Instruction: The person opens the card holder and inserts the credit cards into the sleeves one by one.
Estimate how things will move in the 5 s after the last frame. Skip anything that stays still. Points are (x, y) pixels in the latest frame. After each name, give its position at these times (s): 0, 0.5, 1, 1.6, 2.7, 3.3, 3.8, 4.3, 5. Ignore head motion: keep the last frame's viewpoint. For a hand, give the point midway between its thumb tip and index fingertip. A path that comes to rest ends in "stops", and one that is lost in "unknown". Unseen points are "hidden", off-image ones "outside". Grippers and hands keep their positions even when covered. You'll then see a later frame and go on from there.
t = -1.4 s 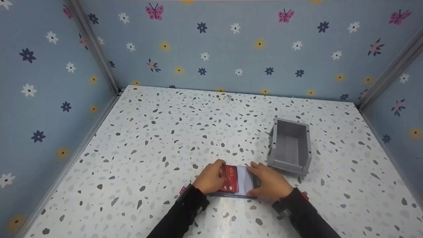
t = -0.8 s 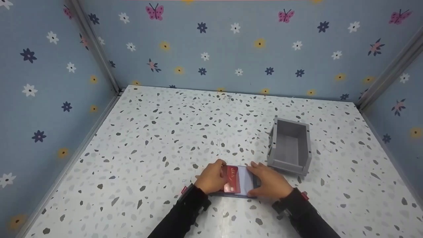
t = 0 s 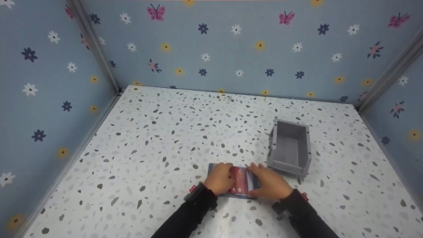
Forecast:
red credit card: (238, 180) (242, 181) (241, 181) (241, 181) (248, 183) hidden hidden hidden hidden
blue card holder: (235, 182) (236, 182) (233, 181) (233, 180) (245, 180) stops
left hand: (228, 171) (233, 170) (218, 163) (215, 167) (241, 173) (245, 183) (236, 182) stops
right hand: (243, 177) (243, 177) (243, 177) (243, 177) (254, 177) (260, 180) (254, 175) (244, 177) (243, 175)

